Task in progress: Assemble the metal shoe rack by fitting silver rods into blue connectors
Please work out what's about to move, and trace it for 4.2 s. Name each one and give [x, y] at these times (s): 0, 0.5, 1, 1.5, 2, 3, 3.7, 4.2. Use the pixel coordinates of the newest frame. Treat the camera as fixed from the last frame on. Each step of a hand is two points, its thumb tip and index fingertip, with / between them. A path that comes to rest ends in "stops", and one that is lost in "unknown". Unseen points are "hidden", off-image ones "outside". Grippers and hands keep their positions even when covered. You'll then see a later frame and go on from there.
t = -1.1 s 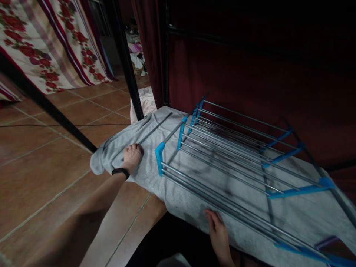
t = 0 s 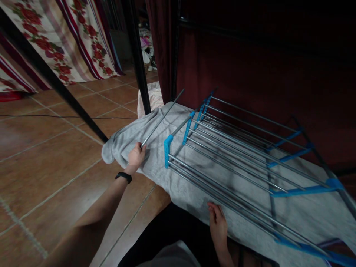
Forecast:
loose silver metal rod: [159, 124] [164, 116] [168, 105] [182, 140] [191, 174] [182, 186] [199, 200] [206, 204]
left hand: [145, 146]/[142, 146] [144, 145]/[142, 142] [143, 146]/[141, 145] [146, 153]/[144, 153] [148, 161]/[148, 161] [157, 171]/[156, 170] [175, 185]/[178, 185] [177, 188]/[182, 189]
right hand: [211, 210]/[207, 206] [211, 210]/[207, 206] [211, 210]/[207, 206] [212, 210]/[207, 206] [213, 213]/[210, 207] [229, 219]/[224, 213] [251, 234]/[248, 231] [256, 238]/[254, 233]

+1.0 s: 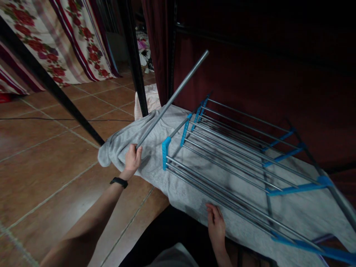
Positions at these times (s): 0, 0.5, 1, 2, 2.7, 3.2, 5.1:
loose silver metal rod: [166, 108] [180, 142] [189, 175] [181, 188] [198, 201] [205, 205] [228, 210]
left hand: [140, 148]/[139, 147] [143, 155]/[142, 155] [146, 163]/[146, 163] [156, 173]/[154, 172] [174, 187]/[176, 187] [176, 190]/[181, 191] unknown
right hand: [210, 211]/[206, 207] [210, 211]/[206, 207] [212, 213]/[209, 208] [227, 219]/[223, 213] [249, 233]/[247, 230] [254, 237]/[252, 233] [269, 231]/[267, 238]

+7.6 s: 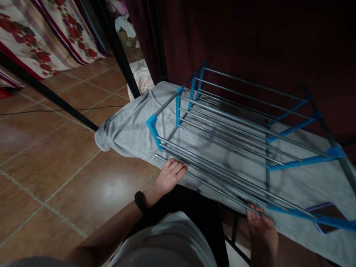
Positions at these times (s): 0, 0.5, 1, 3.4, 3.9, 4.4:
loose silver metal rod: [207, 185] [205, 183] [207, 184] [229, 188] [211, 182] [198, 178]
left hand: [181, 172]/[189, 171] [163, 159]/[165, 155] [164, 158]/[165, 154] unknown

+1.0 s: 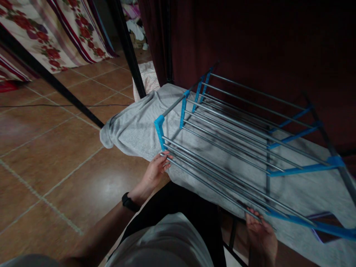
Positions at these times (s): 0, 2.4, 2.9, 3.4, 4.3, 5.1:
loose silver metal rod: [208, 185] [231, 190] [213, 184] [201, 180] [196, 179] [193, 178]
right hand: [261, 219]/[261, 217] [281, 215]/[276, 210] [259, 207]/[256, 206] [242, 201]/[239, 200] [234, 201]/[232, 200] [237, 205]/[235, 203]

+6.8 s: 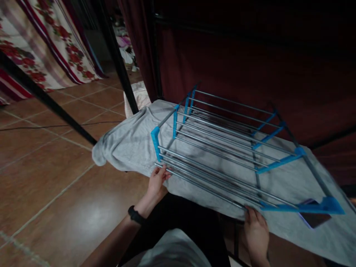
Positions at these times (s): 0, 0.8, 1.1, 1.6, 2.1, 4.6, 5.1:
loose silver metal rod: [199, 186] [202, 188] [205, 189] [207, 192] [208, 191] [199, 183] [199, 182]
left hand: [168, 166]/[166, 169] [167, 172]/[168, 170] [163, 173]/[169, 171] [166, 174]/[170, 173] [166, 175]/[172, 173] unknown
right hand: [247, 216]/[246, 208] [251, 214]/[253, 209] [252, 216]/[254, 211] [254, 217]/[256, 212] [257, 216]/[259, 213] [265, 210]/[266, 210] [265, 208]/[265, 212]

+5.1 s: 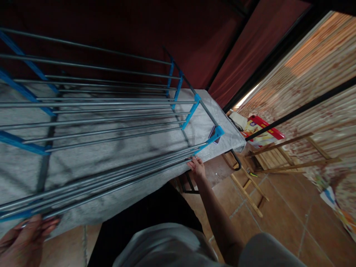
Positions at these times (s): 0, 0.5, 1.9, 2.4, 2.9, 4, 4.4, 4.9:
loose silver metal rod: [133, 182] [137, 181] [139, 185] [136, 189] [130, 191] [154, 121] [195, 172] [138, 187]

